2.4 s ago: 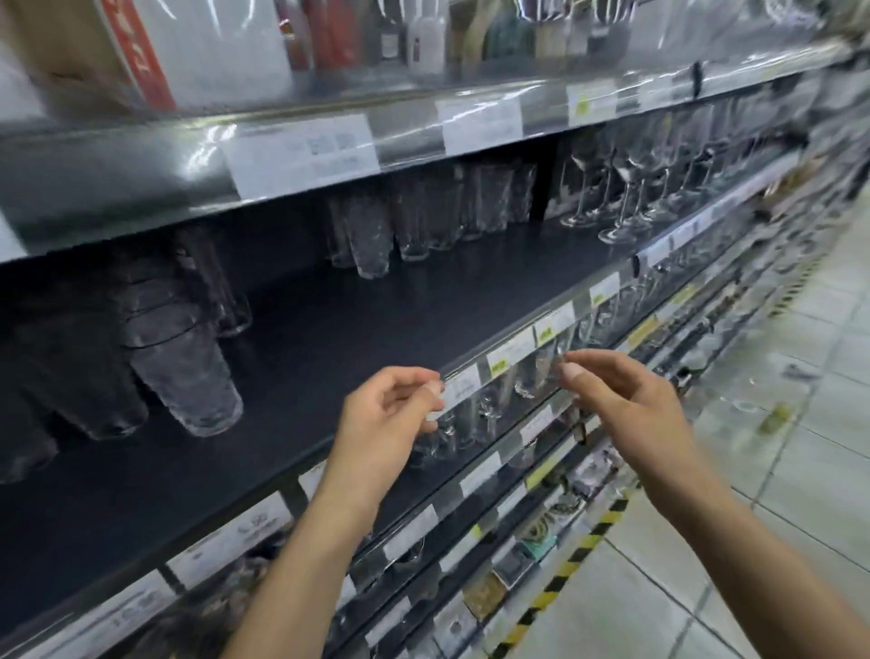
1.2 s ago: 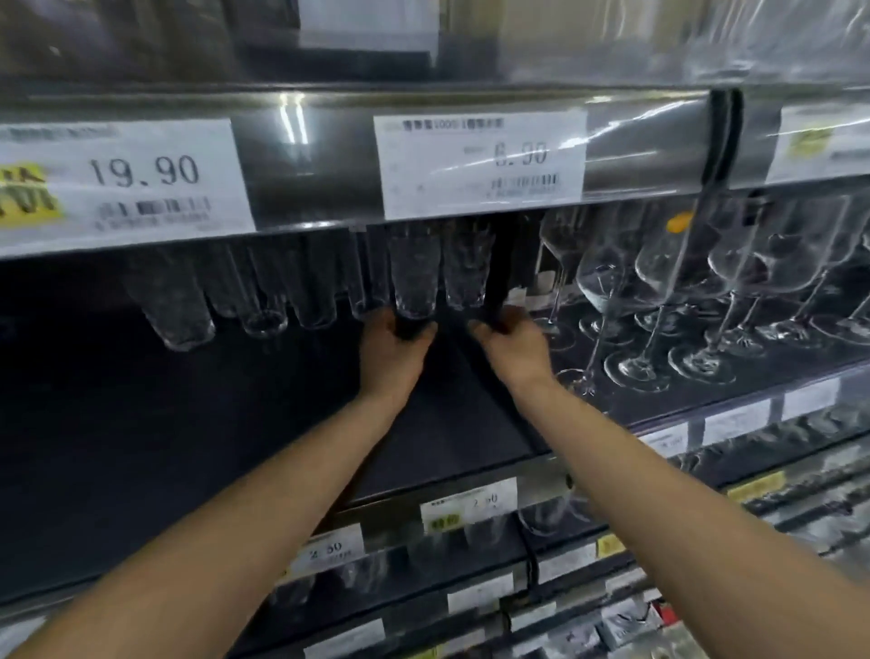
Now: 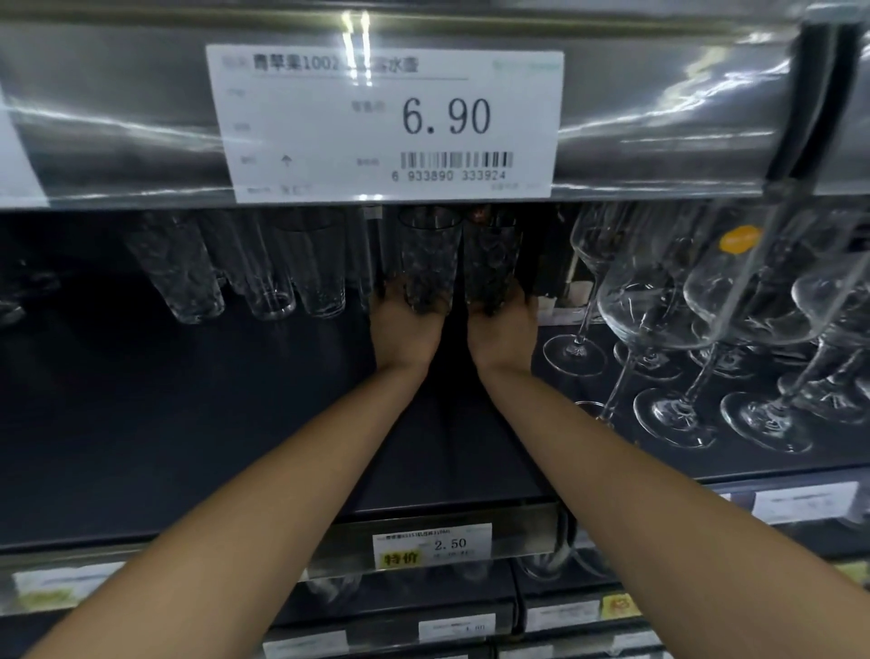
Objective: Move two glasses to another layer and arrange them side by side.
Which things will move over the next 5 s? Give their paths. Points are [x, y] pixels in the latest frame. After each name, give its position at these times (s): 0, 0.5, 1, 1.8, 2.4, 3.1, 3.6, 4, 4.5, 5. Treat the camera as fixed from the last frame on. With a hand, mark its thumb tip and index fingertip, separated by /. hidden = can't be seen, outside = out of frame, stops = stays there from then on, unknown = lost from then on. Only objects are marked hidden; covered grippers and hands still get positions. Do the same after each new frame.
gold-rimmed honeycomb glass: [428, 261] [430, 260] [429, 261] [424, 263] [398, 283] [391, 298] [302, 374] outside hidden hidden
gold-rimmed honeycomb glass: [491, 258] [491, 257] [490, 256] [487, 259] [484, 272] [489, 299] [455, 336] [221, 455] outside outside
left hand: [441, 293]/[415, 279] [443, 290]/[416, 284] [441, 290]/[409, 284] [436, 292]/[408, 283] [408, 317]/[383, 296] [424, 318]/[384, 289] [350, 389]/[318, 342] outside unknown
right hand: [483, 301]/[500, 280] [479, 282]/[509, 278] [476, 293]/[498, 289] [478, 290]/[505, 286] [463, 299]/[501, 292] [447, 319]/[487, 292] [416, 363]/[420, 327] [138, 527]/[135, 459] outside outside

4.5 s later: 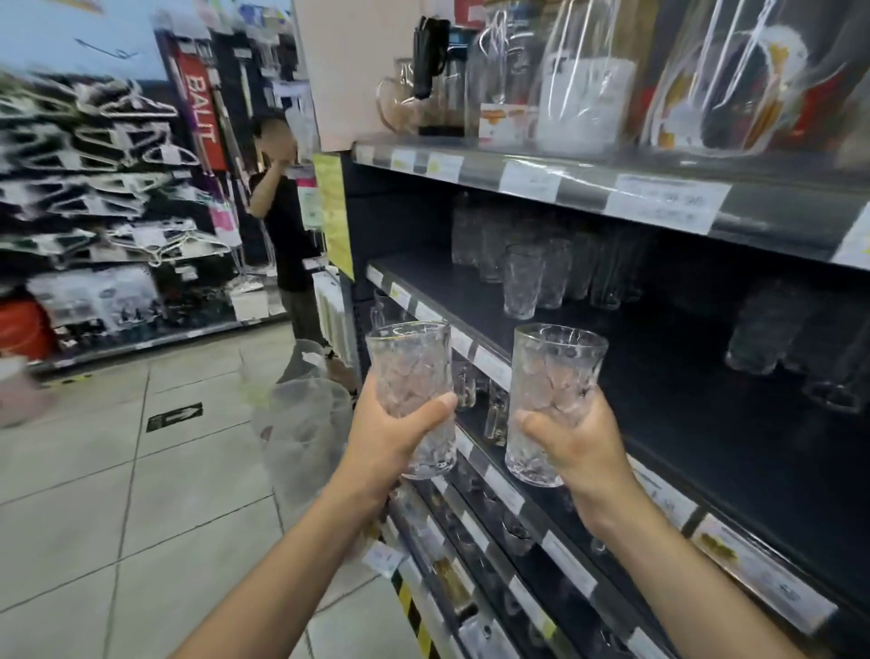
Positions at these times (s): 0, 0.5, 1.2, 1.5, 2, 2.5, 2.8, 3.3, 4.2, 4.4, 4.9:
gold-rimmed honeycomb glass: [415, 397] [350, 314] [411, 275] [424, 267] [430, 263] [440, 265] [440, 266] [440, 266] [436, 267] [427, 270] [477, 296]
gold-rimmed honeycomb glass: [552, 404] [448, 327] [487, 291] [492, 287] [494, 286] [485, 285] stops
left hand: [464, 403]/[425, 359] [376, 315]/[362, 289] [425, 284]/[421, 261] [436, 274]/[436, 253] [438, 271]/[441, 253] [447, 274]/[452, 255] [447, 274]/[451, 256] [446, 274]/[452, 256] [441, 278]/[447, 256] [433, 283]/[441, 259] [493, 316]/[487, 284]
right hand: [507, 417]/[531, 375] [421, 331]/[448, 308] [471, 296]/[488, 279] [478, 295]/[495, 277] [476, 289]/[507, 280] [468, 295]/[497, 279] [466, 289]/[499, 275] [467, 288]/[498, 276] [463, 285]/[503, 278] [463, 289]/[503, 282] [572, 298]/[594, 298]

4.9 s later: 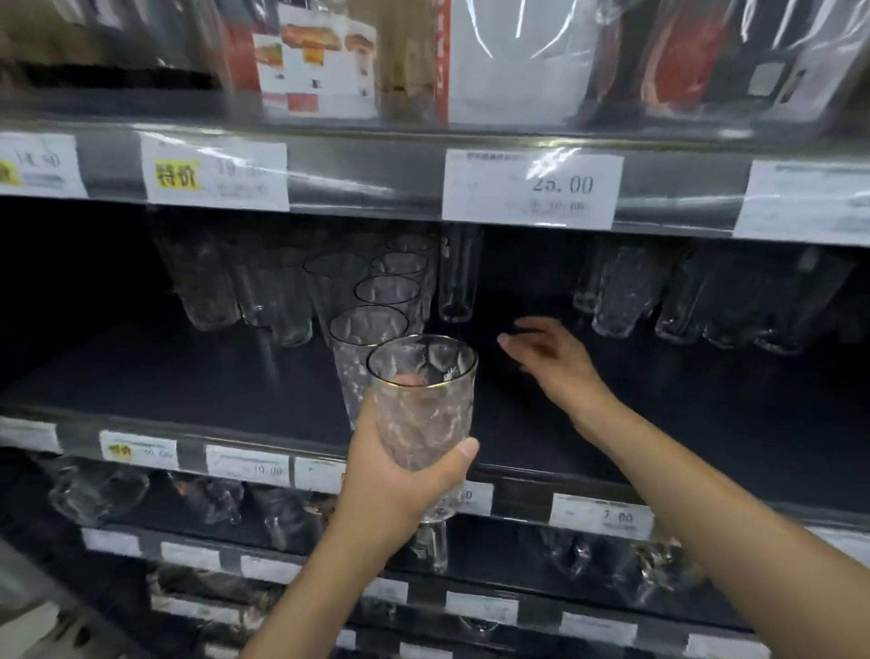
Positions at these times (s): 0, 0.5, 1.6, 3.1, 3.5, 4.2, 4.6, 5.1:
gold-rimmed honeycomb glass: [423, 421] [457, 403] [469, 393] [461, 391] [460, 383] [466, 384] stops
tall clear straight glass: [459, 273] [468, 264] [515, 265] [514, 253] [514, 253] [514, 253] [514, 253] hidden
tall clear straight glass: hidden hidden [464, 256] [464, 256] [463, 253] [467, 260] [498, 269] [507, 268]
left hand: [480, 444]/[431, 391] [497, 421]/[462, 378] [510, 419]/[473, 373] [504, 418]/[464, 370] [504, 424]/[468, 362] [511, 423]/[474, 369] [508, 421]/[470, 372] [516, 418]/[480, 371]
right hand: [499, 339]/[511, 326] [445, 303]/[477, 283] [493, 289]/[515, 280] [451, 284]/[475, 266] [451, 280]/[489, 254] [453, 287]/[484, 270] [478, 300]/[508, 283] [486, 301]/[514, 284]

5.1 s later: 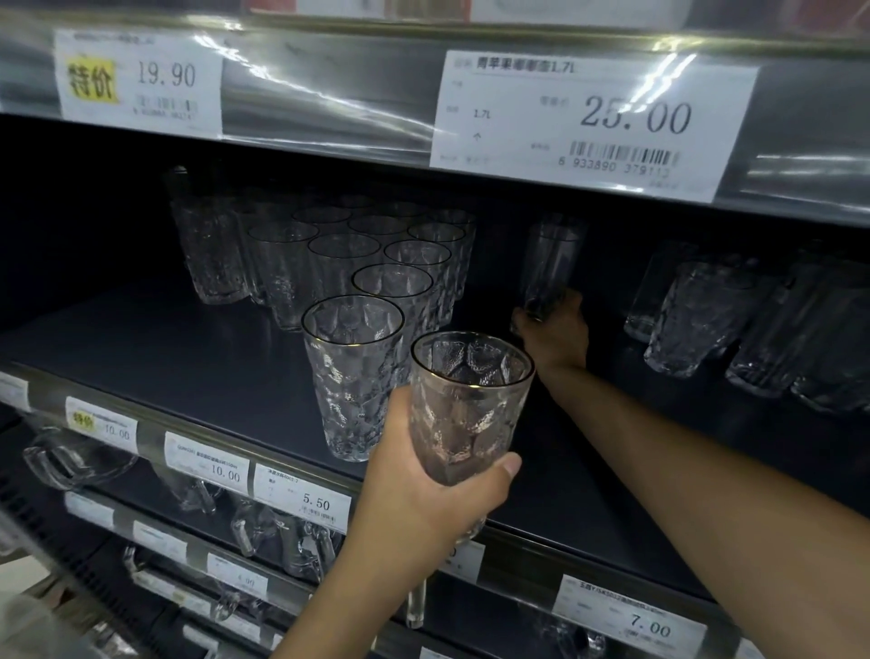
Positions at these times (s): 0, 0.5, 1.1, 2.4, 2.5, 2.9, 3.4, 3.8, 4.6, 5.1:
gold-rimmed honeycomb glass: [468, 421] [481, 418] [484, 419] [566, 285] [558, 281] [558, 277] [549, 277] [533, 272] [527, 266] [527, 266]
left hand: [523, 471]/[482, 399] [524, 467]/[477, 395] [522, 464]/[475, 397] [518, 301]/[475, 289] [519, 297]/[479, 287] [525, 298]/[472, 283] [512, 295]/[467, 276] [509, 282]/[476, 272] [510, 276]/[475, 252] [512, 278]/[484, 288]
right hand: [518, 310]/[554, 295] [523, 312]/[561, 299] [524, 315]/[560, 299] [555, 398]/[558, 364] stops

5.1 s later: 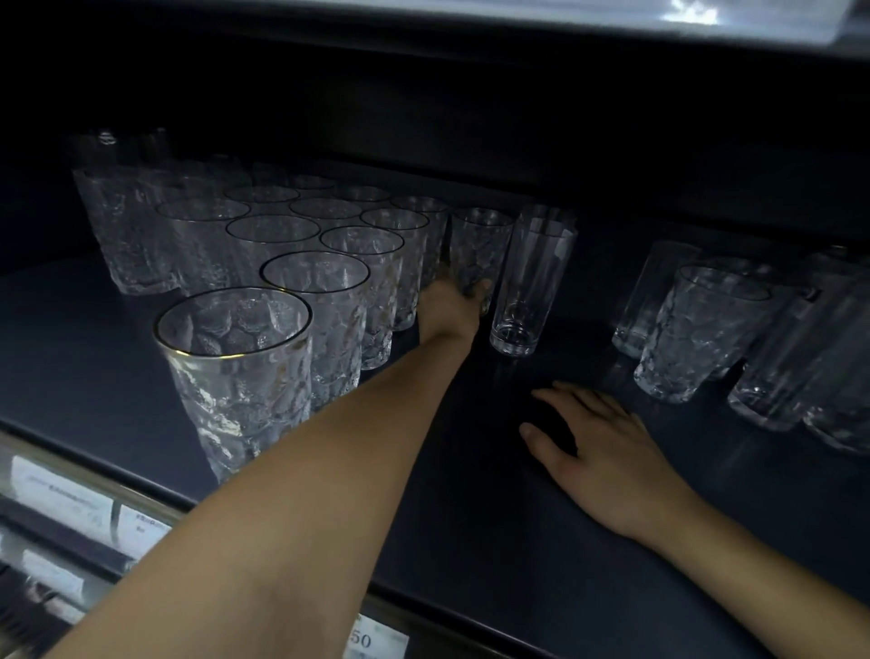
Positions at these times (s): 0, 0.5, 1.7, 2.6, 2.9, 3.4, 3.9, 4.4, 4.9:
gold-rimmed honeycomb glass: [477, 254] [485, 220] stops
gold-rimmed honeycomb glass: [239, 380] [239, 380] [238, 403] [457, 322] [456, 300] [457, 281] stops
left hand: [486, 278]/[455, 288] [458, 332]/[468, 329] [297, 444]/[204, 373] [475, 356]/[425, 315] [476, 329]/[426, 299] [471, 310]/[418, 269] [474, 307]/[424, 282] [475, 306]/[425, 291] [476, 307]/[430, 296]

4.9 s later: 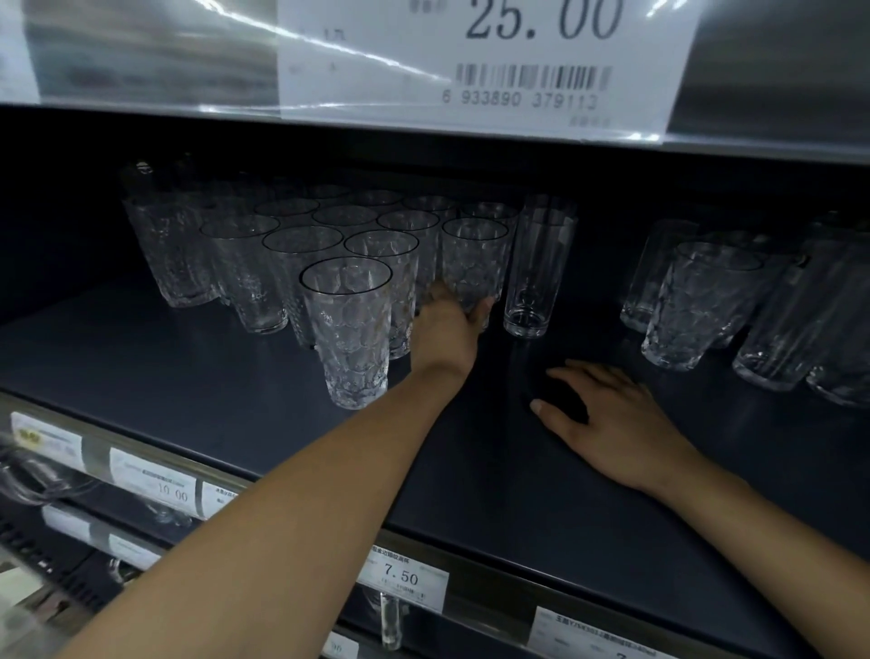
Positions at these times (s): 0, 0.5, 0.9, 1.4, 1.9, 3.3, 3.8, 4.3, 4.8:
gold-rimmed hammered glass: hidden hidden hidden outside outside outside outside [470, 508] [1, 440]
tall clear glass with sticker: hidden hidden hidden outside outside outside outside [822, 545] [326, 504]
left hand: [488, 296]/[445, 289] [477, 307]/[440, 298] [572, 396]/[568, 382] outside/[851, 429] outside outside outside [568, 558]/[460, 435] [127, 494]/[108, 392]
right hand: [534, 400]/[543, 364] [534, 398]/[546, 362] [635, 424]/[634, 401] outside outside outside outside [700, 591]/[735, 486] [269, 553]/[329, 445]

